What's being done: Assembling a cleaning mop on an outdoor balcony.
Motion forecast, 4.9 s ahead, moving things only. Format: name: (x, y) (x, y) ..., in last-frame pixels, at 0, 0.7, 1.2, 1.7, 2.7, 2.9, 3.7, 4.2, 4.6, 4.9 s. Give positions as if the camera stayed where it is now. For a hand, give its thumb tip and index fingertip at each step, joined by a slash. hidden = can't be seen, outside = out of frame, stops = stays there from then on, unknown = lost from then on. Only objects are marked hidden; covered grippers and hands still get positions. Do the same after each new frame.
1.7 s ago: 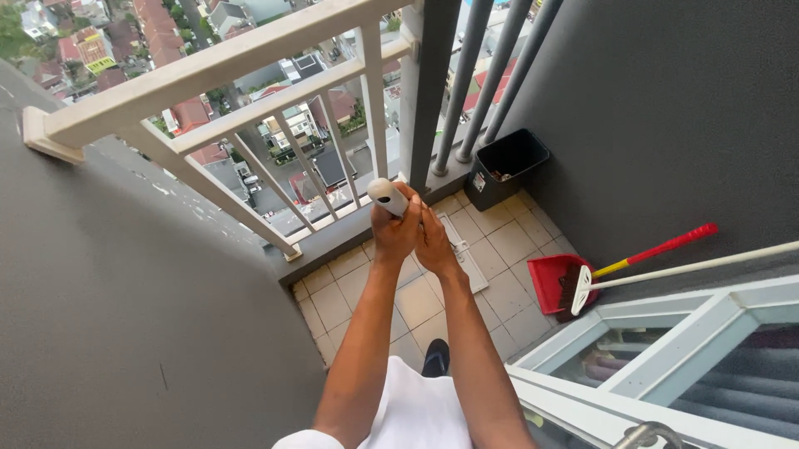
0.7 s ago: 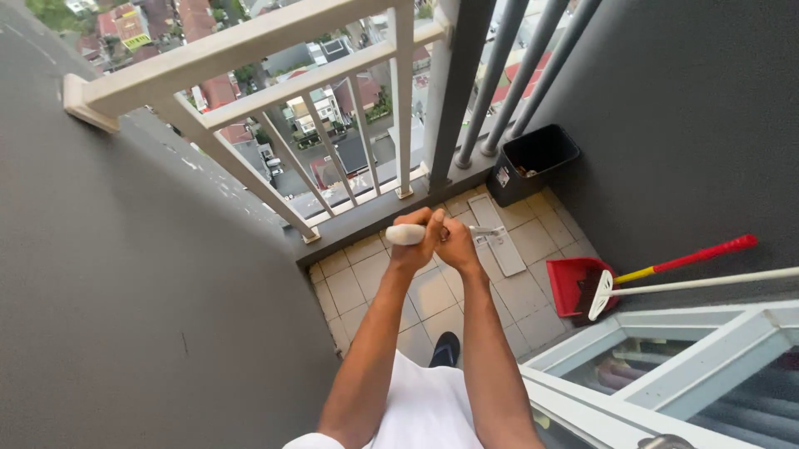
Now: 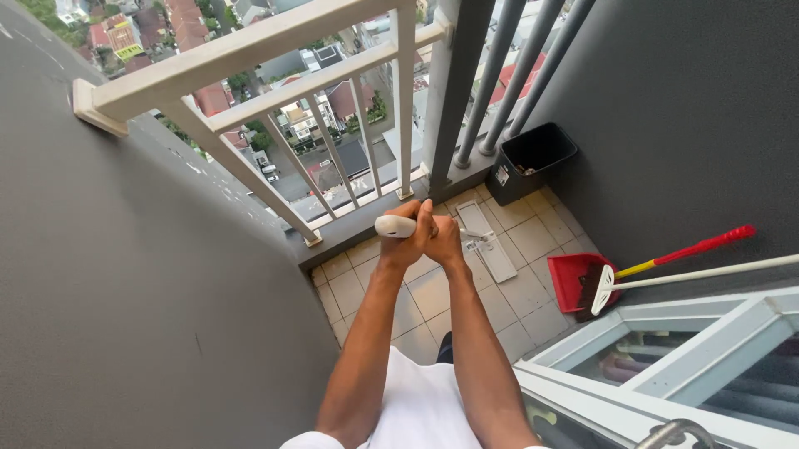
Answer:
white flat mop: (449, 232) (423, 229) (427, 232) (454, 232) (440, 235) (432, 231) (414, 223) (422, 224) (448, 225) (464, 225)
left hand: (430, 204)/(427, 227) (394, 192)/(392, 217) (403, 196)/(397, 215) (434, 206)/(430, 222) (411, 204)/(403, 226) (406, 201)/(395, 223) (386, 188)/(377, 206) (397, 193)/(389, 207) (420, 204)/(414, 218) (437, 207)/(432, 222)
right hand: (415, 217)/(422, 229) (392, 219)/(398, 226) (389, 220)/(402, 228) (419, 224)/(430, 229) (405, 222)/(412, 230) (399, 221)/(406, 228) (383, 216)/(387, 218) (390, 215)/(396, 219) (410, 220)/(421, 226) (423, 225)/(434, 230)

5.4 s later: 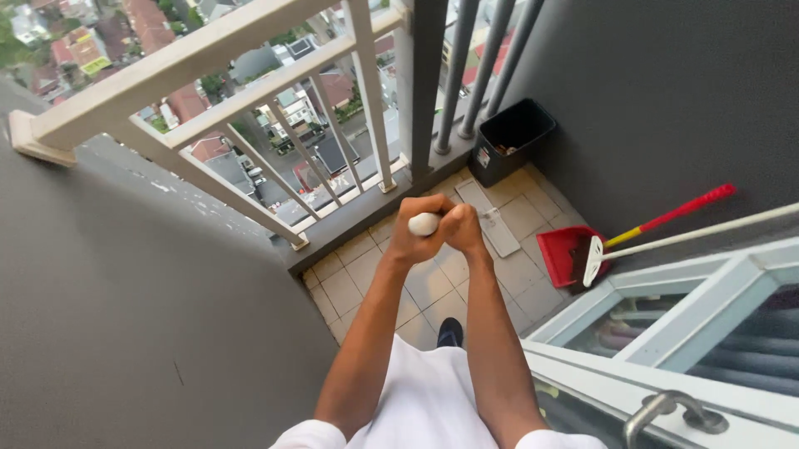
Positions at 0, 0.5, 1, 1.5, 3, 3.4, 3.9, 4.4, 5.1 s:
white flat mop: (456, 220) (483, 246) (476, 250) (498, 250) (524, 263) (534, 260) (531, 249) (525, 253) (532, 265)
left hand: (457, 218)/(452, 221) (519, 249)/(498, 263) (508, 265)/(484, 273) (540, 257)/(512, 269) (588, 284)/(549, 290) (603, 277)/(564, 287) (593, 265)/(554, 276) (589, 269)/(551, 282) (600, 288)/(558, 295)
right hand: (439, 214)/(441, 218) (478, 228)/(477, 240) (478, 234)/(477, 237) (499, 226)/(492, 233) (534, 255)/(521, 254) (557, 249)/(543, 256) (546, 248)/(532, 255) (535, 244)/(523, 248) (559, 269)/(529, 257)

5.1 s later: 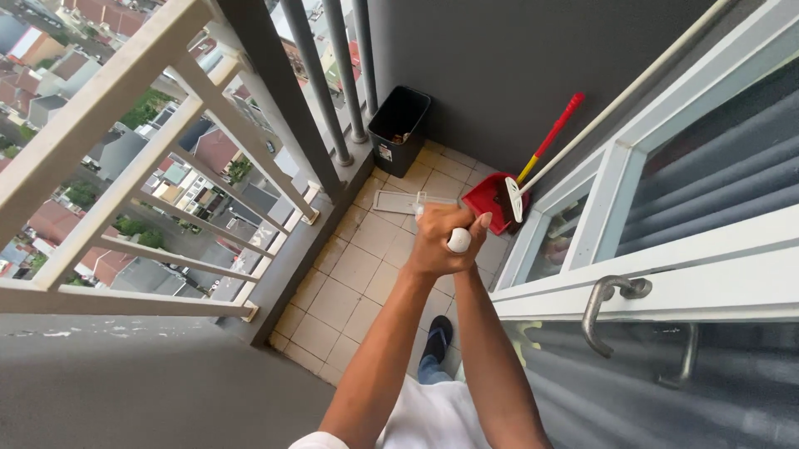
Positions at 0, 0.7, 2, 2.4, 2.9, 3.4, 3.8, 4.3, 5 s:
left hand: (489, 217)/(464, 240) (479, 207)/(461, 231) (476, 226)/(454, 247) (475, 217)/(455, 239) (468, 215)/(452, 235) (484, 246)/(468, 251) (494, 223)/(473, 241) (480, 215)/(457, 233) (481, 201)/(466, 222)
right hand: (473, 215)/(446, 218) (466, 210)/(447, 217) (458, 221)/(451, 228) (459, 215)/(444, 222) (449, 214)/(442, 221) (441, 226)/(440, 222) (451, 221)/(441, 212) (459, 216)/(452, 229) (449, 211)/(436, 212)

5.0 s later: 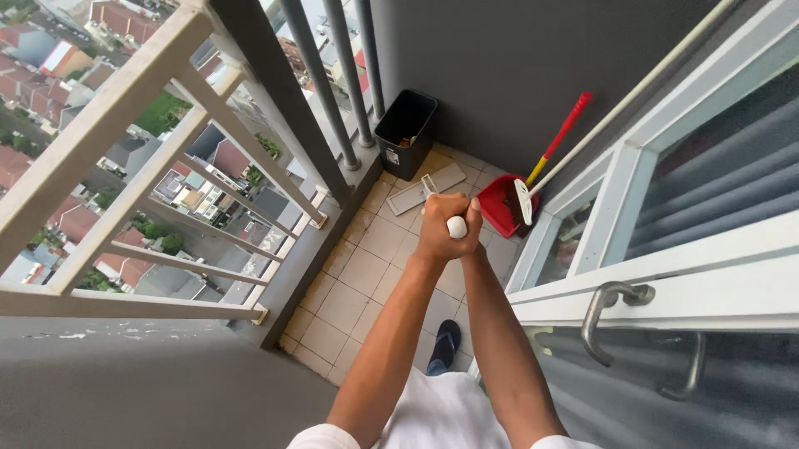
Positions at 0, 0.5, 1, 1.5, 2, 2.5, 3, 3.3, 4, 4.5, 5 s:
left hand: (477, 202)/(462, 223) (485, 201)/(470, 230) (476, 206)/(457, 222) (470, 197)/(455, 218) (484, 219)/(468, 234) (486, 218)/(467, 237) (480, 217)/(473, 193) (472, 206)/(473, 182) (461, 202)/(461, 180) (464, 210)/(462, 186) (469, 224)/(474, 192)
right hand: (451, 212)/(438, 213) (441, 218)/(444, 218) (442, 217)/(442, 213) (444, 212)/(440, 208) (472, 215)/(468, 225) (459, 212)/(452, 219) (451, 211)/(450, 202) (460, 201)/(457, 185) (455, 195)/(448, 185) (445, 205)/(445, 187) (456, 222)/(446, 188)

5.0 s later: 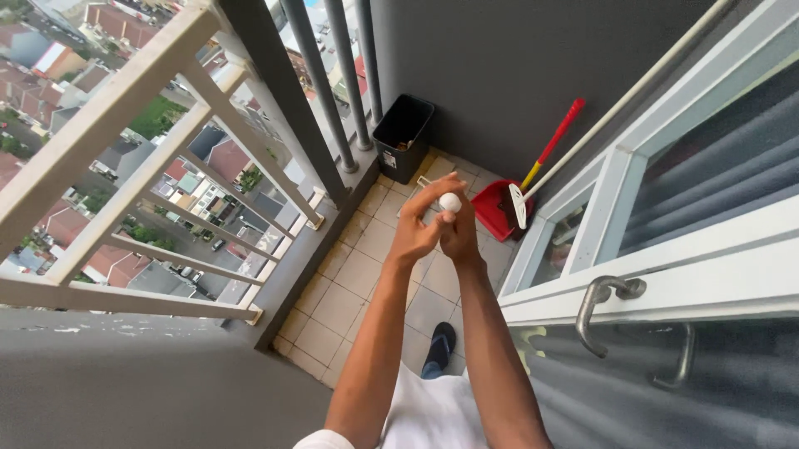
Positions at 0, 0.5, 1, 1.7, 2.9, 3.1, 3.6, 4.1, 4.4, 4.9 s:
white flat mop: (441, 198) (439, 196) (428, 195) (428, 181) (414, 196) (414, 196) (408, 191) (406, 189) (420, 196) (427, 198)
left hand: (454, 215)/(460, 186) (445, 212)/(459, 186) (436, 211)/(448, 191) (436, 191)/(450, 176) (422, 180)/(424, 204) (426, 185)/(422, 208) (420, 187)/(416, 205) (416, 180)/(413, 196) (435, 196)/(429, 203) (443, 192)/(432, 204)
right hand: (443, 215)/(434, 184) (440, 211)/(428, 196) (432, 209)/(420, 193) (434, 193)/(423, 180) (407, 208)/(409, 196) (409, 210)/(413, 212) (404, 203)/(410, 211) (406, 191)/(409, 203) (423, 198)/(420, 209) (432, 192)/(424, 207)

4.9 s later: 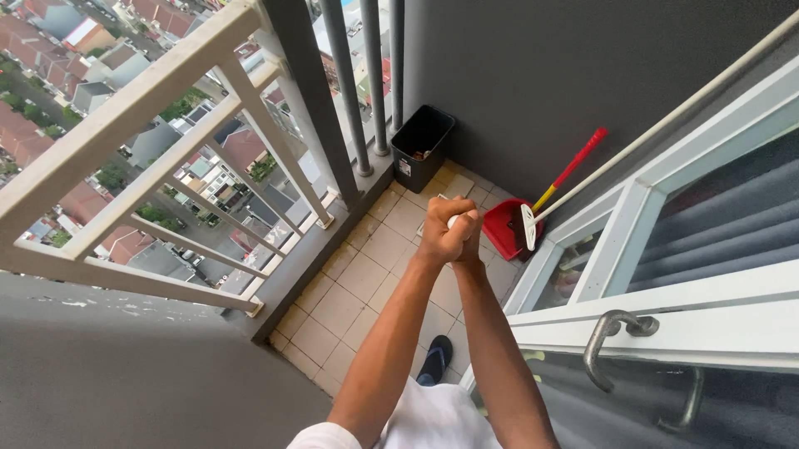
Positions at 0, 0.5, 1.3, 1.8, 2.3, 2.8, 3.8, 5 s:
white flat mop: (451, 218) (459, 220) (455, 220) (469, 222) (473, 224) (469, 219) (492, 230) (486, 227)
left hand: (470, 217)/(456, 227) (487, 225)/(485, 229) (475, 231)/(476, 231) (498, 232)/(487, 238) (502, 234)/(495, 239) (496, 231)/(494, 229) (524, 246)/(516, 249) (509, 243)/(505, 245)
right hand: (455, 211)/(444, 225) (461, 218)/(453, 224) (452, 218)/(448, 228) (472, 225)/(461, 229) (470, 226)/(463, 231) (463, 224)/(458, 225) (491, 230)/(481, 229) (480, 232)/(483, 228)

